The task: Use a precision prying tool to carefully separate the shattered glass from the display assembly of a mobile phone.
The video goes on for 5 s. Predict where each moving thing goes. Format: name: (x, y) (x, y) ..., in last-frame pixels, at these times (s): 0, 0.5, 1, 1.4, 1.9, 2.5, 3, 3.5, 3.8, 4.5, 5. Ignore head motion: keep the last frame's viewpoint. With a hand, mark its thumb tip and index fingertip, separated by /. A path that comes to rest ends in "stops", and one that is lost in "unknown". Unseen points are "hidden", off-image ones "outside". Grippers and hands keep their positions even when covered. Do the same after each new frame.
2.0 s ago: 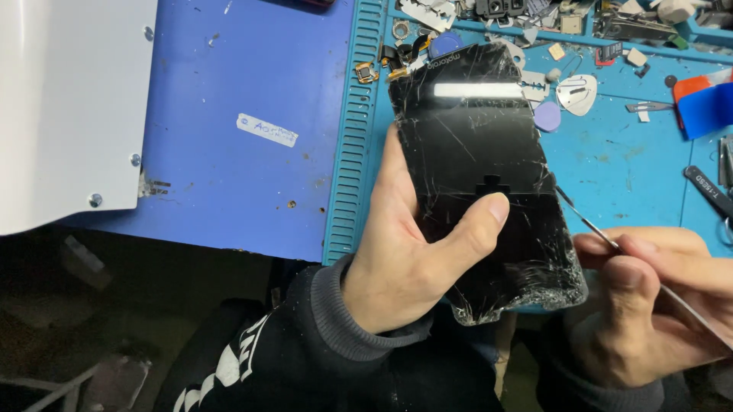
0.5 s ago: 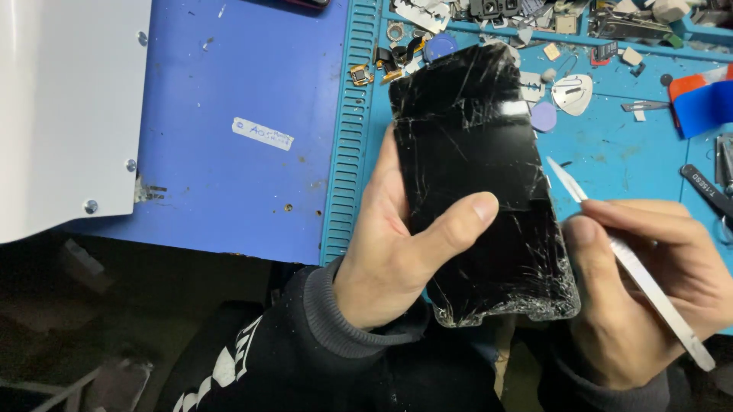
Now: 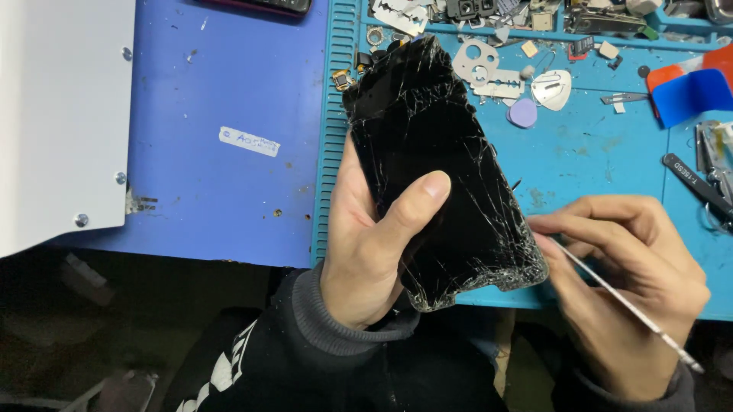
shattered black phone display: (443, 177) (455, 190) (470, 195) (485, 214) (471, 199) (474, 197) (472, 205) (482, 210) (482, 215) (490, 217) (469, 204)
metal scalpel: (613, 292) (661, 247) (641, 266) (644, 280) (637, 295) (635, 288) (608, 314) (647, 273) (728, 285) (601, 233) (593, 232)
left hand: (438, 191)/(419, 100) (466, 206)/(435, 112) (478, 221)/(458, 136) (477, 229)/(484, 136) (472, 219)/(460, 130) (488, 230)/(464, 134) (483, 230)/(456, 142) (491, 239)/(473, 140) (493, 244)/(473, 141) (510, 258)/(476, 159) (480, 223)/(459, 129)
right hand: (534, 248)/(544, 222) (612, 230)/(648, 220) (577, 241)/(624, 242) (588, 250)/(635, 244) (592, 239)/(630, 247) (580, 244)/(628, 251) (543, 322)/(590, 262) (727, 261)/(631, 240) outside/(724, 226) (561, 238)/(573, 230) (556, 239)/(570, 226)

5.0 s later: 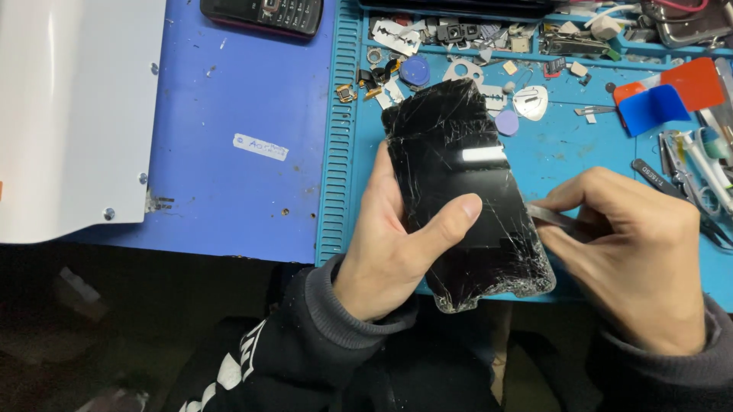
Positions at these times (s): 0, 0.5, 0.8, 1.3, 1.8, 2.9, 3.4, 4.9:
shattered black phone display: (462, 195) (476, 203) (479, 197) (471, 191) (476, 190) (463, 186) (466, 183) (469, 188)
metal scalpel: (573, 225) (673, 225) (646, 213) (640, 205) (627, 223) (622, 229) (625, 232) (621, 202)
left hand: (470, 209)/(452, 132) (486, 224)/(470, 134) (490, 222)/(474, 133) (483, 214)/(468, 135) (485, 215)/(469, 137) (472, 208)/(454, 130) (475, 210)/(459, 136) (481, 210)/(456, 124)
right hand: (541, 234)/(552, 220) (731, 201)/(679, 182) (695, 209)/(644, 209) (705, 204)/(647, 194) (627, 228)/(635, 220) (608, 234)/(623, 219) (619, 242)/(635, 226) (652, 211)/(630, 204)

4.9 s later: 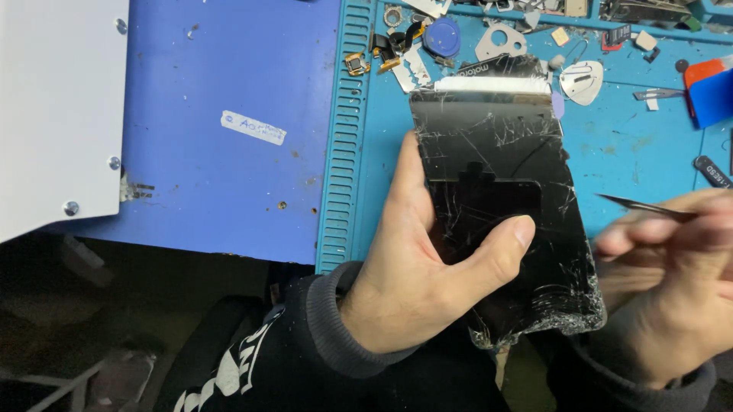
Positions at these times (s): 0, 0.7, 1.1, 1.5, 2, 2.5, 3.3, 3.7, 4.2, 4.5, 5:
shattered black phone display: (504, 203) (512, 205) (525, 215) (526, 216) (521, 213) (521, 208) (520, 208) (517, 213) (520, 223) (520, 222) (519, 213)
metal scalpel: (681, 215) (701, 213) (709, 212) (695, 215) (689, 214) stops
left hand: (518, 233)/(493, 116) (528, 243)/(506, 122) (535, 249)/(520, 129) (537, 253)/(524, 131) (536, 252)/(522, 130) (539, 252)/(525, 137) (538, 253)/(522, 141) (535, 253)/(512, 132) (531, 251)/(523, 154) (530, 248)/(523, 142) (534, 251)/(520, 137)
right hand: (727, 232)/(691, 216) (700, 215)/(690, 191) (710, 195)/(724, 179) (691, 196)/(719, 186) (684, 197)/(714, 188) (679, 199)/(713, 189) (685, 200)/(716, 191) (675, 195)/(711, 186) (676, 198)/(703, 189) stops

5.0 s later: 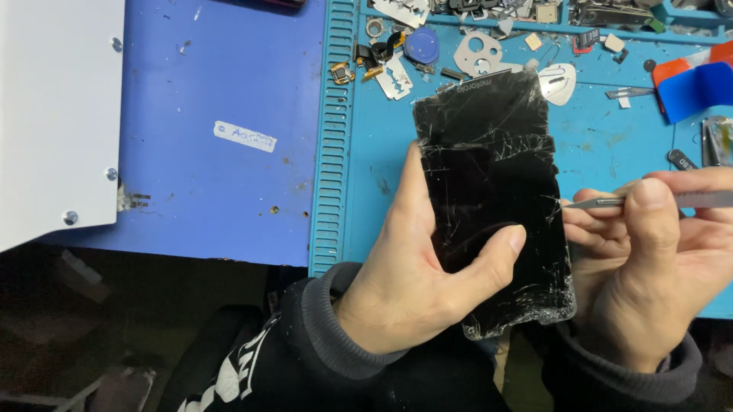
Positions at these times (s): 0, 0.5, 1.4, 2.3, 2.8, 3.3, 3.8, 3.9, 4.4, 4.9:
metal scalpel: (660, 200) (659, 200) (655, 201) (655, 203) (660, 210) (658, 210) (668, 214) (663, 218) (653, 227) (652, 233)
left hand: (511, 241)/(493, 135) (514, 240)/(488, 131) (504, 231)/(490, 143) (506, 237)/(487, 134) (507, 239)/(486, 129) (516, 249)/(488, 159) (505, 246)/(483, 131) (506, 242)/(479, 134) stops
right hand: (649, 187)/(674, 180) (647, 188)/(669, 184) (648, 199)/(664, 182) (648, 193)/(667, 181) (656, 194)/(675, 187) (652, 192)/(666, 185) (671, 204)/(673, 202) (698, 221)/(663, 205) (623, 220)/(649, 212) (620, 221)/(653, 217)

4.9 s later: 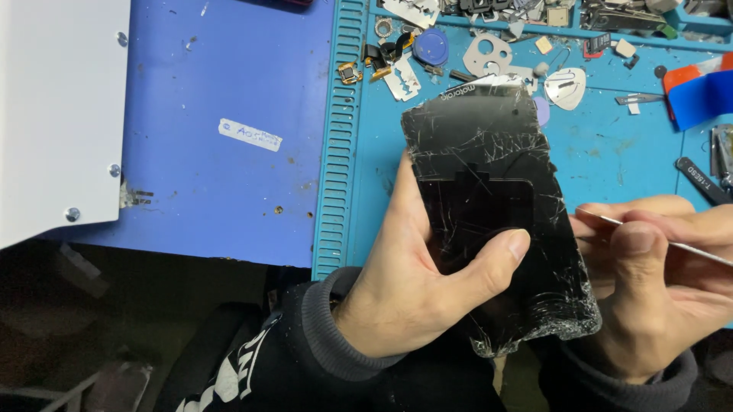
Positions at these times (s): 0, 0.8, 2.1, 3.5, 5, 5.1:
left hand: (514, 249)/(488, 140) (523, 251)/(493, 143) (528, 258)/(498, 141) (528, 255)/(506, 147) (528, 259)/(506, 158) (530, 259)/(505, 158)
right hand: (631, 229)/(665, 225) (620, 228)/(652, 224) (643, 221)/(662, 225) (629, 231)/(664, 225) (647, 221)/(657, 222) (651, 223)/(666, 221)

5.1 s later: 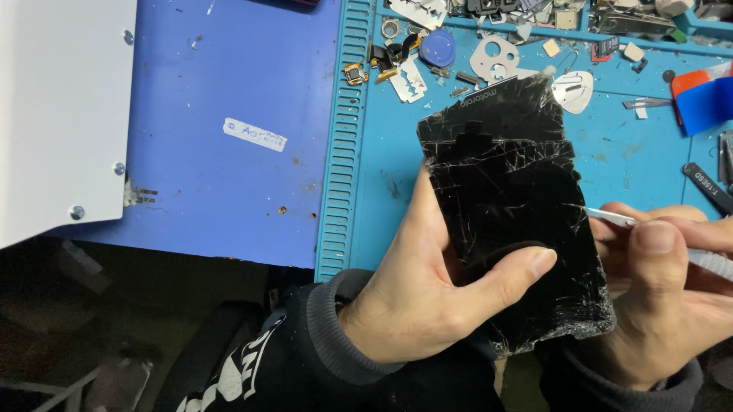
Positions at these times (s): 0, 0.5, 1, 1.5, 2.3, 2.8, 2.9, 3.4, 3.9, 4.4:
shattered black phone display: (515, 212) (512, 207) (521, 215) (522, 216) (523, 218) (524, 222) (526, 227) (514, 205) (517, 217) (513, 211)
metal scalpel: (676, 247) (671, 247) (677, 253) (670, 254) (671, 261) (671, 265) (671, 265) (701, 248) (686, 240) (685, 246)
left hand: (537, 264)/(513, 161) (539, 264)/(513, 149) (539, 263)/(523, 160) (541, 255)/(525, 165) (539, 256)/(524, 164) (538, 258)/(526, 172) (542, 266)/(533, 168) (542, 250)/(507, 143) (533, 255)/(512, 155) (535, 255)/(507, 149)
right hand: (658, 228)/(673, 226) (644, 228)/(675, 234) (647, 227)/(667, 231) (624, 225)/(667, 229) (620, 227)/(662, 228) (606, 224)/(658, 233) (603, 223)/(650, 230) (674, 229)/(687, 218) (649, 221)/(692, 218) (692, 246)/(672, 220)

